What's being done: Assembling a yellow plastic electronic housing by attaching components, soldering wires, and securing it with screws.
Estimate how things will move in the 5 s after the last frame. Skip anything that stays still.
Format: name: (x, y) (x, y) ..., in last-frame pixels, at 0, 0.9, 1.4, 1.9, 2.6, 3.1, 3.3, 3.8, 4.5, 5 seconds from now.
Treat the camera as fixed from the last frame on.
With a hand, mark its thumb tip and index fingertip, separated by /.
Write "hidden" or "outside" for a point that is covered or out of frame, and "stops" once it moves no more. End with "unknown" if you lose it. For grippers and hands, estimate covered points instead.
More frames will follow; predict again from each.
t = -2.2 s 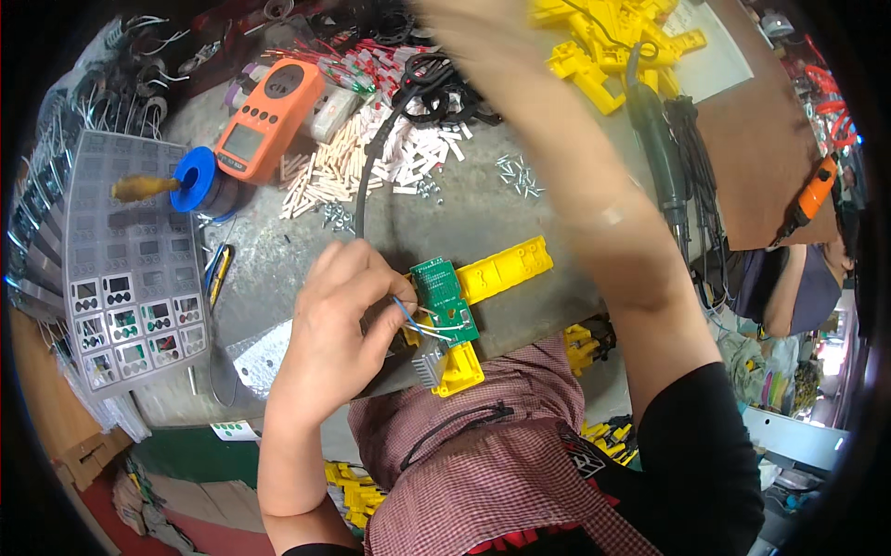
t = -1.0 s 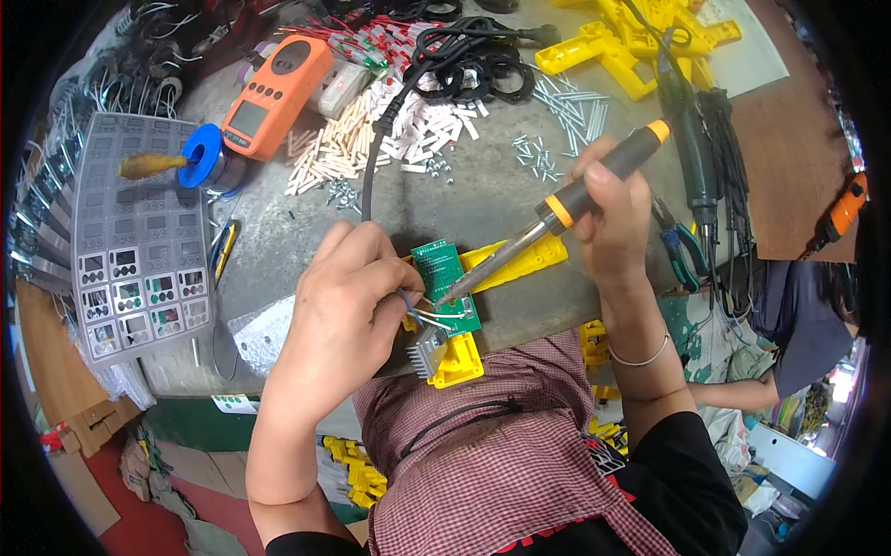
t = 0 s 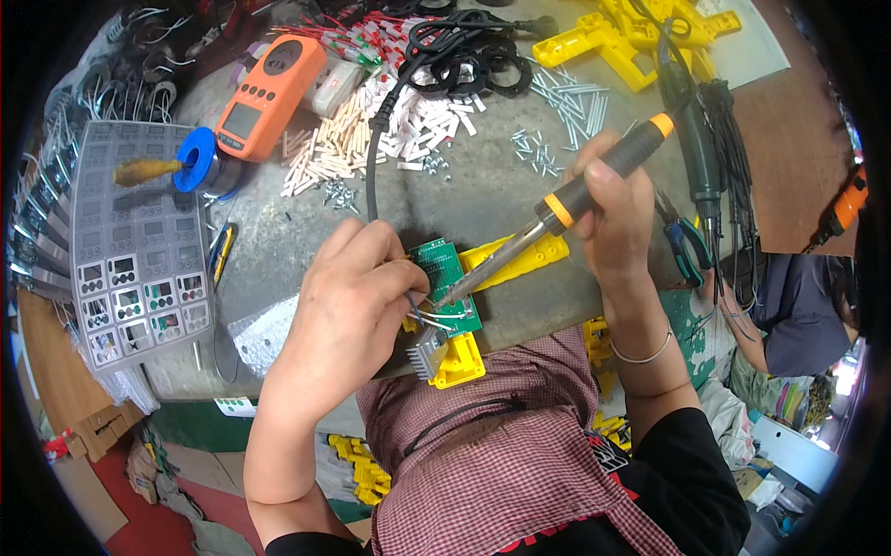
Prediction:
soldering iron with black and orange handle: (557, 211) (574, 206) (597, 195) (575, 194) (572, 195) (570, 196) (571, 196) (575, 197) stops
left hand: (399, 300)/(414, 287) (402, 300)/(415, 288) (397, 301)/(412, 289) (394, 304)/(413, 276) (416, 295)/(426, 278) (428, 294)/(427, 276) (425, 293)/(426, 277) (425, 288)/(429, 276) (432, 294)/(432, 279) (428, 298)/(429, 283)
right hand: (589, 164)/(571, 170) (607, 158)/(590, 166) (630, 142)/(609, 153) (598, 144)/(587, 154) (594, 145)/(584, 155) (592, 148)/(583, 157) (594, 147)/(584, 156) (603, 146)/(589, 161) stops

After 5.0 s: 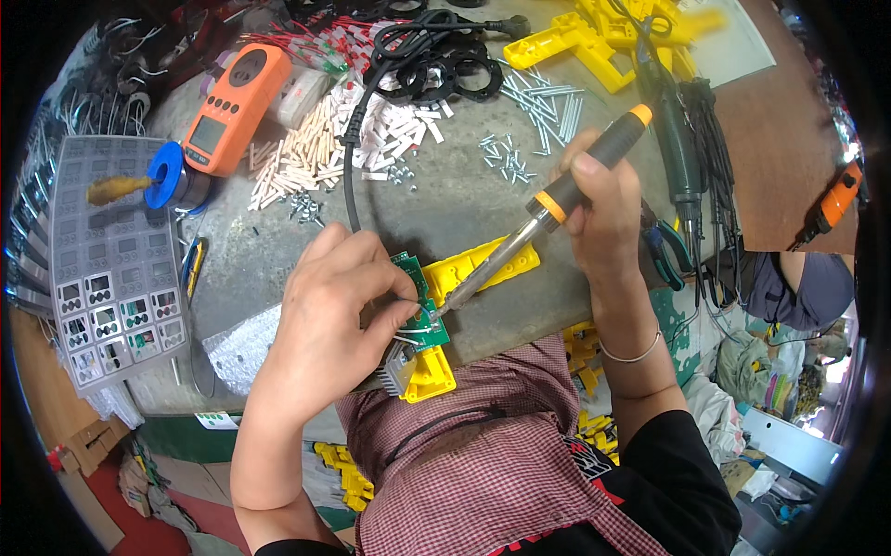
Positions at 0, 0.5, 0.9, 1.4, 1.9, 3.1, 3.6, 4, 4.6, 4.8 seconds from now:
soldering iron with black and orange handle: (550, 207) (541, 206) (545, 202) (555, 197) (550, 200) (605, 184) outside (243, 14) stops
bundled black power cord: (414, 42) (414, 40) (412, 42) (414, 41) (411, 40) (414, 38) (398, 68) (420, 54) (661, 55) (669, 136)
left hand: (397, 310)/(396, 296) (397, 309)/(398, 292) (399, 308)/(398, 294) (400, 311)/(399, 297) (399, 312)/(400, 297) (401, 311)/(404, 298) (419, 315)/(421, 303) (420, 317)/(423, 302) (411, 398)/(399, 353) (400, 385)/(400, 346)
right hand: (579, 152)/(562, 169) (562, 152)/(552, 162) (569, 149)/(557, 160) (580, 142)/(569, 155) (575, 145)/(565, 162) (644, 124)/(622, 136) outside (448, 31)/(405, 13) (646, 26)/outside (690, 164)/(672, 132)

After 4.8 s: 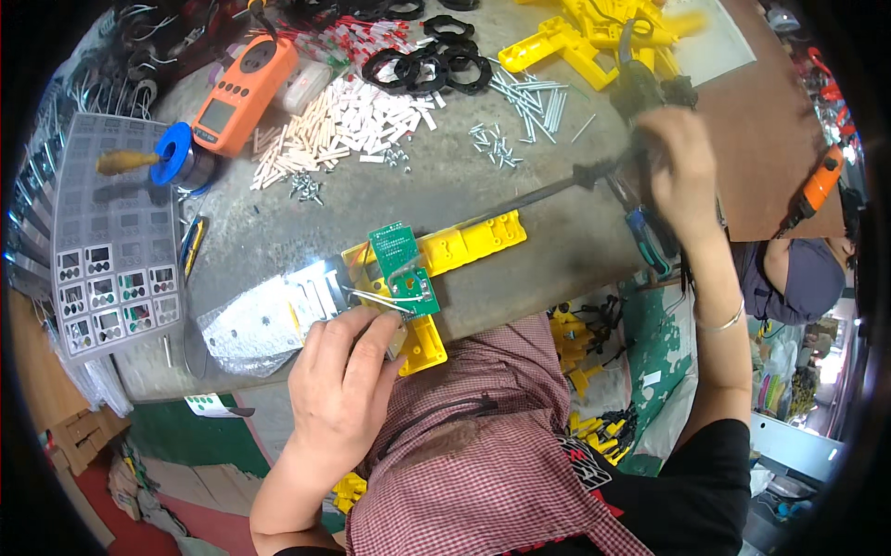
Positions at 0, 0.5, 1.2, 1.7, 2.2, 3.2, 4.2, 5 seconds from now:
yellow plastic housing with metal blade: (433, 257) (433, 257) (422, 264) (423, 267) (427, 266) (416, 272) stops
green circuit board: (405, 271) (405, 271) (397, 293) (397, 296) (401, 297) (392, 295) stops
bundled black power cord: (646, 122) (622, 187) stops
finned metal heat sink: (395, 342) (375, 363) (372, 365) (372, 365) (372, 365) (374, 372) (378, 373) (381, 364)
left hand: (392, 362)/(393, 316) (372, 388)/(358, 344) (344, 275)/(360, 229) (317, 279)/(328, 254) (361, 296)/(360, 280) (373, 394)/(359, 342) (377, 389)/(364, 343) (369, 283)/(377, 236)
right hand: (669, 149)/(649, 118) (448, 365)/(408, 261) (428, 346)/(411, 279) (425, 358)/(412, 286) (433, 350)/(416, 283) (418, 358)/(412, 294) (424, 346)/(406, 286) (452, 255)/(438, 238)

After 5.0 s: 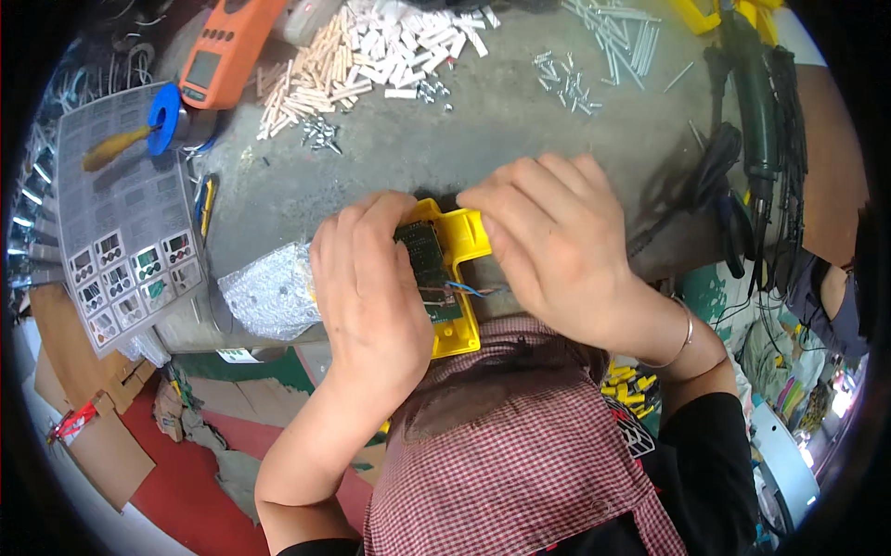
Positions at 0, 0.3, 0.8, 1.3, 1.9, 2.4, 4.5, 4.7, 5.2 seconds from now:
yellow plastic housing with metal blade: (457, 239) (454, 254) (437, 222) (437, 231) (440, 228) (459, 245) stops
dark green electric screwdriver: (755, 108) (755, 108) (755, 108) (755, 108) (755, 108) (755, 108) (755, 108) (755, 108) (810, 114)
left hand: (398, 252)/(407, 200) (367, 296)/(356, 253) (458, 334)/(405, 277) (455, 337)/(408, 286) (447, 332)/(410, 269) (453, 332)/(410, 259) (282, 171)/(275, 168) (289, 178)/(272, 169) (302, 254)/(286, 242)
right hand: (501, 224)/(484, 203) (461, 252)/(444, 225) (453, 237)/(436, 218) (449, 252)/(441, 227) (446, 248)/(442, 233) (457, 317)/(419, 216) (799, 168)/(817, 165) (782, 153)/(794, 144) (802, 115)/(794, 86)

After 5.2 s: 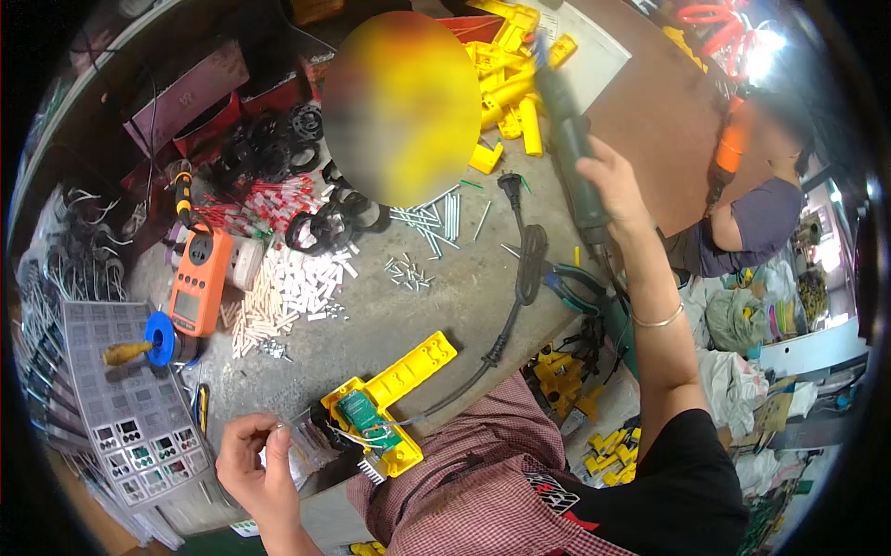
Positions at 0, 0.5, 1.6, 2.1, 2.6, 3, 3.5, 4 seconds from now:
yellow plastic housing with metal blade: (379, 393) (379, 393) (379, 393) (371, 400) (367, 405) stops
green circuit board: (368, 418) (368, 418) (368, 418) (366, 431) (366, 433) (364, 433) (365, 433) (351, 430)
dark green electric screwdriver: (575, 156) (399, 472) (427, 485) (433, 495) (408, 504) (383, 509) (365, 509) (539, 266)
small silver screw: hidden (338, 437) (334, 466) hidden hidden hidden hidden hidden
left hand: (284, 431)/(271, 425) (326, 441)/(329, 426) (314, 435)/(288, 393) (343, 435)/(340, 372) (341, 432)/(329, 369) (344, 433)/(331, 369) (347, 432)/(332, 369) (310, 459)/(281, 412)
right hand: (571, 162)/(566, 139) (699, 401)/(535, 265) (642, 427)/(518, 348) (510, 542)/(441, 434) (463, 549)/(419, 436) outside/(403, 444) (365, 542)/(334, 445) (618, 153)/(546, 115)

